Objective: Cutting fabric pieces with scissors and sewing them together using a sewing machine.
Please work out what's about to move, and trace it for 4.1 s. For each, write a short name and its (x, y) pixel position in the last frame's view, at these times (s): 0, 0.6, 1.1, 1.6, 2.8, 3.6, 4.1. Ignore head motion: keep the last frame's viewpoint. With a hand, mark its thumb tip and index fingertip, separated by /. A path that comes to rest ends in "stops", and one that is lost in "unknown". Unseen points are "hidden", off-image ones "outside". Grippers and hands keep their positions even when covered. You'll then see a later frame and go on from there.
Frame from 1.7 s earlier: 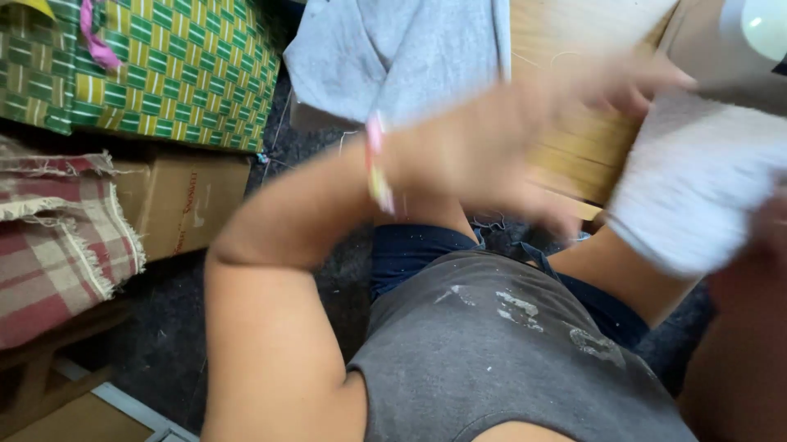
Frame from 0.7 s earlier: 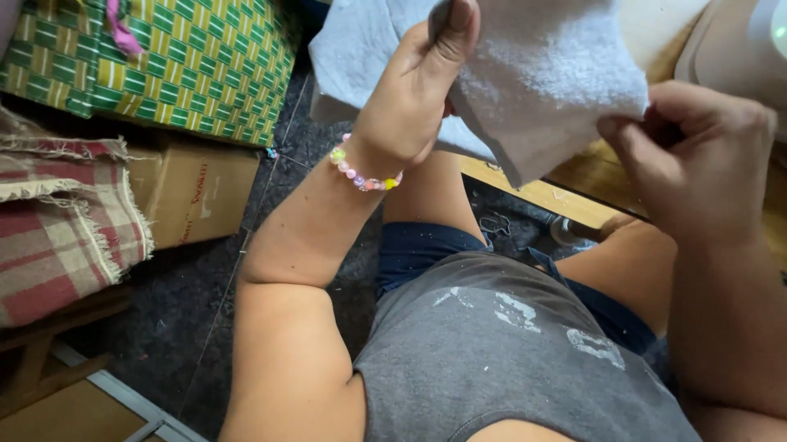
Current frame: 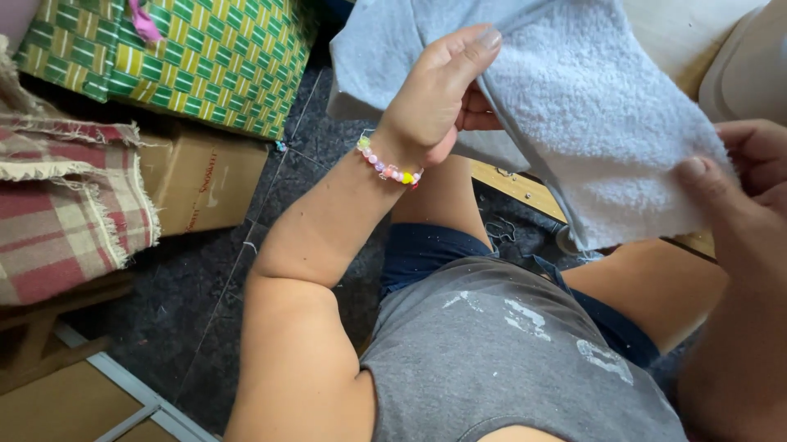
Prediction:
small fleece-backed grey fabric piece: (603, 129) (569, 143) (502, 141) (473, 100) (547, 115) (568, 135) (570, 151)
larger grey fabric piece: (461, 15) (461, 15) (461, 15) (461, 15) hidden (717, 118) (694, 129)
left hand: (499, 35)/(515, 63) (488, 42)/(519, 40) (476, 58)/(462, 54) outside (559, 25)/(573, 18) (625, 44)/(622, 52) (604, 82)/(597, 93)
right hand: (684, 162)/(695, 143) (614, 226)/(619, 176) (553, 216)/(553, 172) (545, 130)/(569, 130) unknown

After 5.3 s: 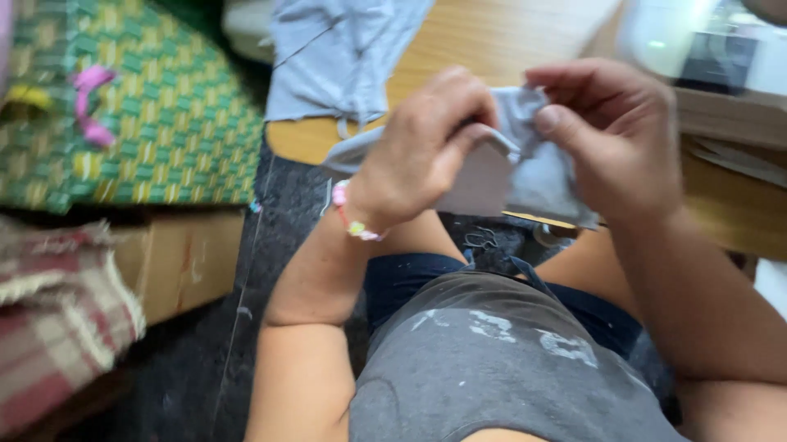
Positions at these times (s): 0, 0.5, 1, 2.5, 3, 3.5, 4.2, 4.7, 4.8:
small fleece-backed grey fabric piece: (480, 178) (552, 141) (553, 164) (516, 206) (501, 233) (397, 151) (397, 162) (428, 167) (430, 169)
larger grey fabric piece: (541, 166) (617, 180) (624, 187) (568, 176) (551, 189) (463, 122) (455, 142) (467, 155) (469, 157)
white sewing machine: (719, 68) (719, 68) (760, 91) (613, 62) stops
left hand: (496, 119)/(490, 129) (590, 11)/(589, 18) (551, 67)/(545, 78) (522, 174)/(523, 180) (508, 211)/(504, 217) (419, 26)/(421, 26) (417, 100)/(411, 103) (440, 101)/(420, 105) (442, 101)/(422, 105)

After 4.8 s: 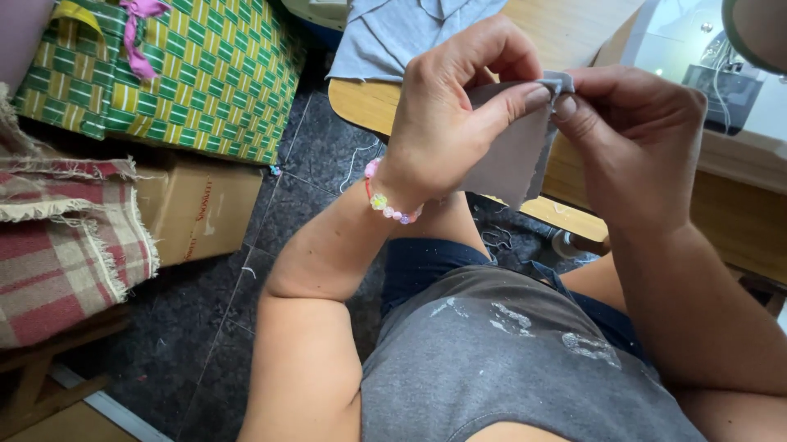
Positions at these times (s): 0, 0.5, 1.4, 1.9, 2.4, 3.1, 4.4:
small fleece-backed grey fabric piece: (510, 160) (513, 164) (514, 168) (513, 169) (517, 168) (518, 170) (519, 176)
larger grey fabric piece: (545, 153) (546, 158) (548, 168) (546, 175) (542, 189) (543, 191) (546, 205)
left hand: (549, 89)/(530, 90) (550, 93)/(529, 100) (551, 105)/(556, 71) (546, 108)/(557, 64) (540, 106)/(541, 112) (542, 105)/(528, 121) (559, 118)/(564, 114)
right hand: (544, 96)/(552, 79) (544, 102)/(556, 87) (542, 109)/(565, 97) (542, 113)/(558, 99) (553, 107)/(571, 97) (562, 104)/(571, 103) (558, 111)/(564, 109)

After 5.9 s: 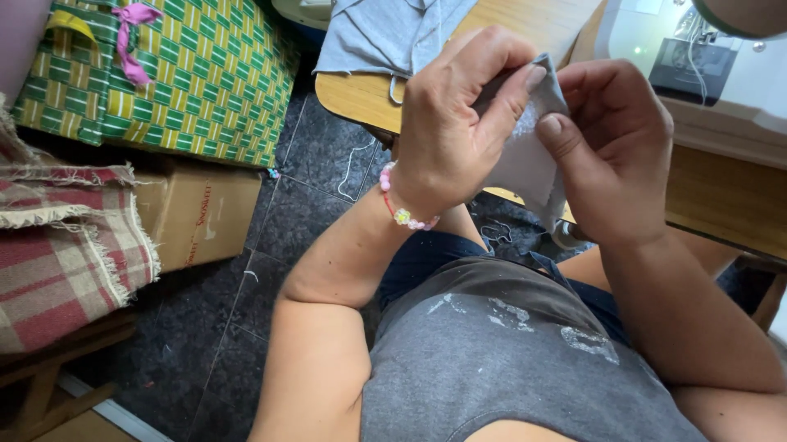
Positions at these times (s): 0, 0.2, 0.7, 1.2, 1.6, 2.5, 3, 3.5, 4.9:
small fleece-backed grey fabric piece: (523, 153) (519, 154) (533, 146) (530, 144) (534, 145) (556, 150) (555, 137) (526, 130) (593, 150)
larger grey fabric piece: (556, 172) (552, 117) (561, 142) (559, 141) (564, 142) (607, 111) (588, 125) (560, 119) (659, 113)
left hand: (536, 67)/(529, 80) (540, 69)/(538, 75) (539, 67)/(525, 84) (538, 62)/(534, 74) (538, 64)/(531, 77) (606, 71)/(597, 78) (582, 83)/(579, 93) (554, 76)/(555, 89) (685, 51)/(674, 37)
right hand: (541, 117)/(557, 91) (528, 125)/(573, 83) (583, 100)/(587, 79) (566, 110)/(607, 104) (586, 115)/(582, 120) (590, 147)/(608, 128) (599, 129)/(653, 78) (551, 68)/(561, 10) (650, 113)/(680, 79)

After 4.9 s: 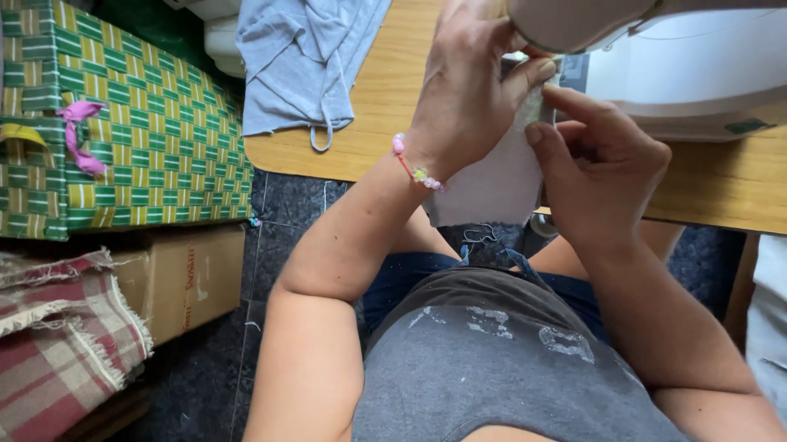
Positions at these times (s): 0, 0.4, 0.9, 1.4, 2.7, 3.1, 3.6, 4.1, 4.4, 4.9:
small fleece-backed grey fabric piece: (498, 166) (499, 163) (502, 162) (513, 172) (522, 153) stops
larger grey fabric piece: (545, 123) (549, 119) (554, 113) (551, 111) (569, 134) (567, 134) stops
left hand: (550, 65)/(534, 56) (539, 66)/(516, 8) (541, 57)/outside (520, 101)/(538, 68) (508, 176)/(570, 69) (503, 176)/(569, 72) (498, 176)/(567, 74) (496, 177)/(564, 77) (497, 169)/(565, 77) (498, 168)/(566, 70)
right hand: (538, 124)/(552, 91) (538, 126)/(556, 77) (543, 123)/(550, 71) (548, 117)/(549, 69) (628, 105)/(569, 74) (668, 52)/(629, 72) (649, 20)/(683, 25) (636, 23)/(666, 24) (635, 25)/(664, 23) (628, 20)/(653, 15)

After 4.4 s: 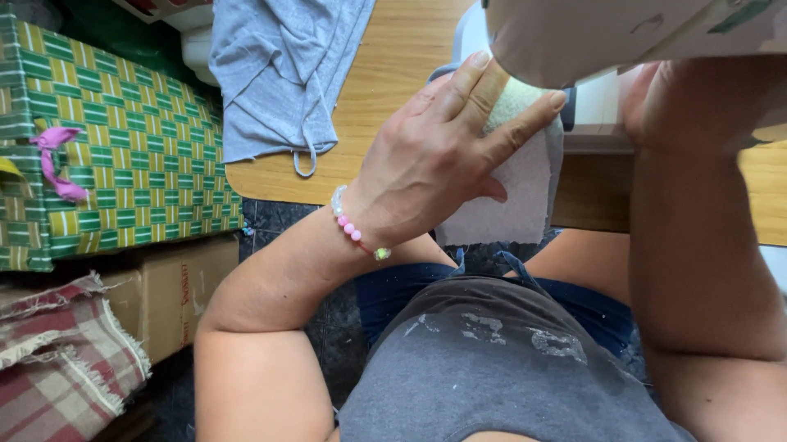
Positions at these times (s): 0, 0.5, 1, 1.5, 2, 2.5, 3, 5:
small fleece-backed grey fabric piece: (516, 169) (515, 170) (514, 171) (502, 189) (507, 191) (505, 192) (498, 192) (504, 187)
larger grey fabric piece: (556, 157) (555, 158) (555, 155) (551, 131) (561, 159) (562, 130) (546, 119) (561, 168)
left hand: (490, 189)/(555, 102) (490, 187)/(556, 96) (490, 190)/(556, 97) (522, 175)/(529, 103) (509, 140)/(542, 113) (521, 153)/(544, 117) (512, 149)/(540, 117) (488, 168)/(543, 113)
right hand: (625, 35)/(655, 33) (618, 32)/(644, 27) (623, 49)/(647, 40) (538, 156)/(591, 133) (584, 149)/(573, 137) (557, 134)/(576, 128) (550, 124)/(548, 137) (606, 113)/(593, 111)

